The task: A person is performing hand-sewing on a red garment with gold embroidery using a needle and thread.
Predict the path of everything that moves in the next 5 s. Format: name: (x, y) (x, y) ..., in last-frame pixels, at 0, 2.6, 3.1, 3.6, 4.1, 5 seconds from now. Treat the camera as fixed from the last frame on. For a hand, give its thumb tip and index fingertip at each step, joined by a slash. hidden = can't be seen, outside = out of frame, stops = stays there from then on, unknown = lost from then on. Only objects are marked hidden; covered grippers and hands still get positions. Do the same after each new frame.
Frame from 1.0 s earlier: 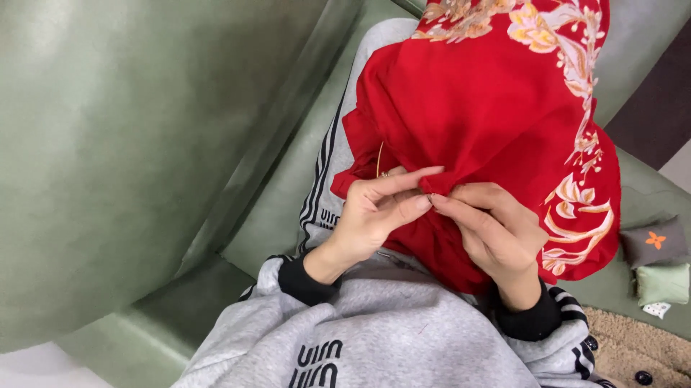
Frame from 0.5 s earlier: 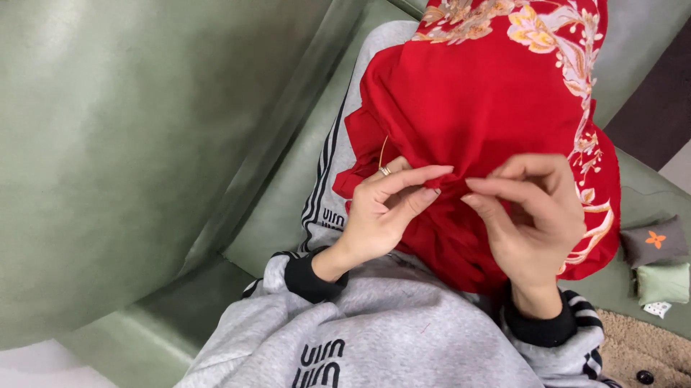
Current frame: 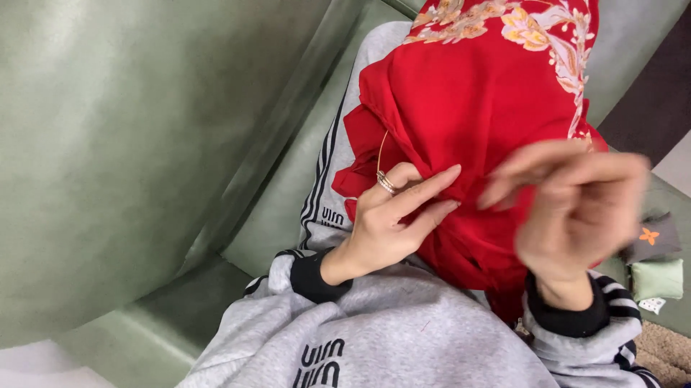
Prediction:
red embroidered garment: (480, 129) (508, 140) (578, 126) (550, 140) (488, 125) (495, 128)
left hand: (452, 197)/(451, 169) (375, 76)/(368, 46) outside outside (450, 209)/(461, 192) (459, 208)/(461, 177)
right hand: (567, 167)/(566, 181) outside unknown

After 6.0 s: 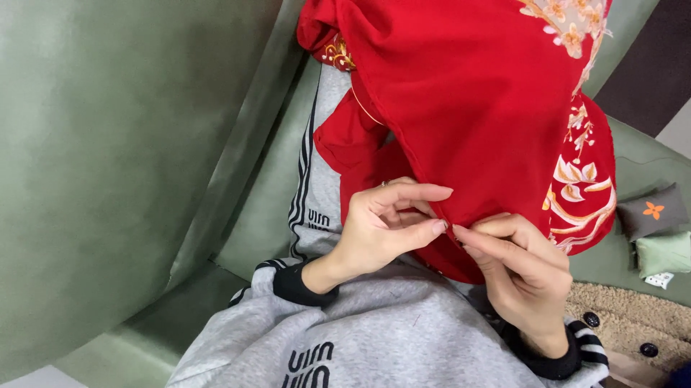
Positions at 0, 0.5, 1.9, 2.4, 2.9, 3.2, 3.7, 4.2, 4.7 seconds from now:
sewing needle with thread: (449, 228) (451, 229) (447, 220) (446, 221) (446, 222) (447, 223) (449, 216) stops
left hand: (442, 227)/(446, 194) (442, 230)/(447, 195) (433, 212)/(434, 168) (435, 217)/(434, 169) (436, 220)/(438, 171) (437, 220)/(437, 175) (440, 218)/(438, 169) (429, 202)/(430, 170) (433, 206)/(431, 171)
right hand: (465, 239)/(458, 228) (473, 236)/(461, 230) (463, 226)/(457, 220) (462, 228)/(457, 220) (463, 225)/(458, 219) (454, 228)/(457, 220) (454, 220)/(459, 216) stops

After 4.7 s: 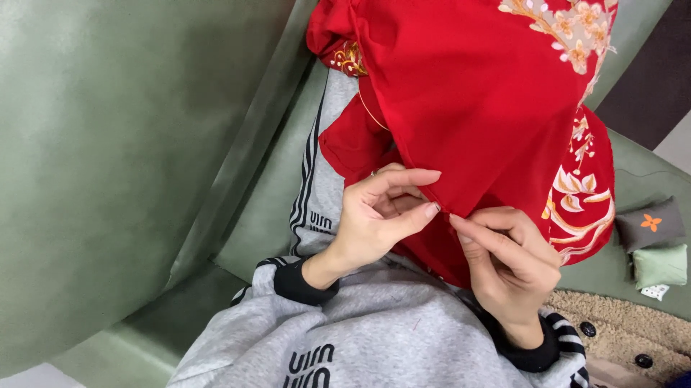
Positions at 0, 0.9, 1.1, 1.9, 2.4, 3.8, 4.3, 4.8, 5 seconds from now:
sewing needle with thread: (448, 218) (450, 217) (451, 216) (449, 215) (454, 200) hidden hidden hidden hidden
left hand: (435, 210)/(434, 175) (435, 216)/(434, 174) (437, 215)/(434, 174) (437, 216)/(433, 176) (455, 209)/(450, 169) (456, 218)/(431, 140) (464, 224)/(438, 145) (488, 255)/(482, 179) (441, 214)/(441, 165)
right hand: (460, 223)/(458, 217) (460, 219)/(459, 213) (459, 218)/(459, 213) (451, 210)/(455, 213) (458, 189)/(462, 200) (581, 134)/(593, 142) unknown

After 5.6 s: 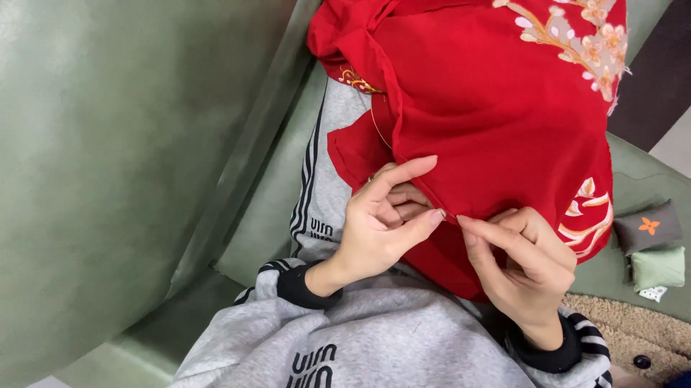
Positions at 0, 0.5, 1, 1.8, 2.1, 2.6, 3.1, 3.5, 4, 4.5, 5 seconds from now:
left hand: (441, 215)/(431, 160) (444, 225)/(444, 197) (448, 231)/(446, 191) (445, 226)/(445, 195) (447, 230)/(449, 197) (447, 230)/(445, 195) (450, 228)/(445, 177) (435, 211)/(436, 177) (439, 216)/(438, 177) (441, 219)/(442, 177) (441, 216)/(439, 183)
right hand: (468, 223)/(467, 215) (464, 232)/(469, 224) (460, 238)/(470, 230) (462, 238)/(469, 226) (466, 235)/(471, 229) (454, 235)/(466, 228) (453, 229)/(472, 221) (474, 221)/(468, 217) (474, 227)/(472, 221) (471, 222)/(468, 219) (466, 226)/(468, 218)

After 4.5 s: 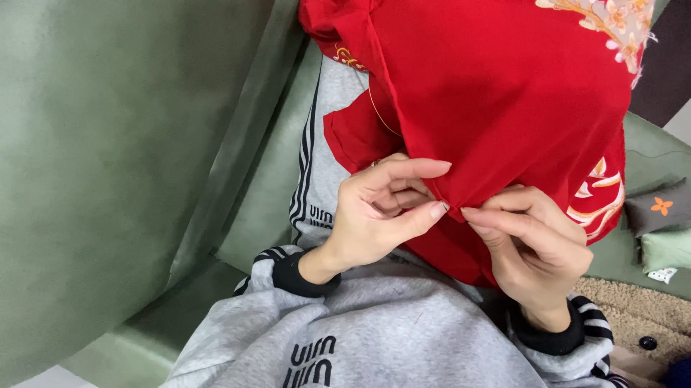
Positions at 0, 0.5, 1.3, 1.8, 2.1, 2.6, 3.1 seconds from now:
right hand: (474, 213)/(471, 210) (469, 218)/(471, 210) (464, 215)/(467, 207) (461, 214)/(465, 204) (467, 212)/(466, 207) (452, 212)/(460, 206) (466, 199)/(463, 202)

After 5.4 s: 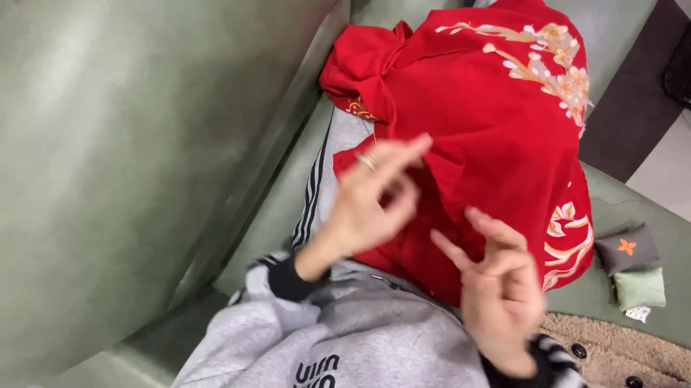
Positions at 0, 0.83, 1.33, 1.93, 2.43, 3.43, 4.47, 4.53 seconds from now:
red embroidered garment: (475, 151) (570, 190) (479, 178) (507, 166) (510, 148) (511, 146) stops
left hand: (402, 182)/(426, 141) outside (392, 112)/(399, 82) (484, 216)/(491, 192) (484, 221)/(492, 192) (488, 226)/(495, 191) (484, 212)/(490, 183) (483, 212)/(489, 182)

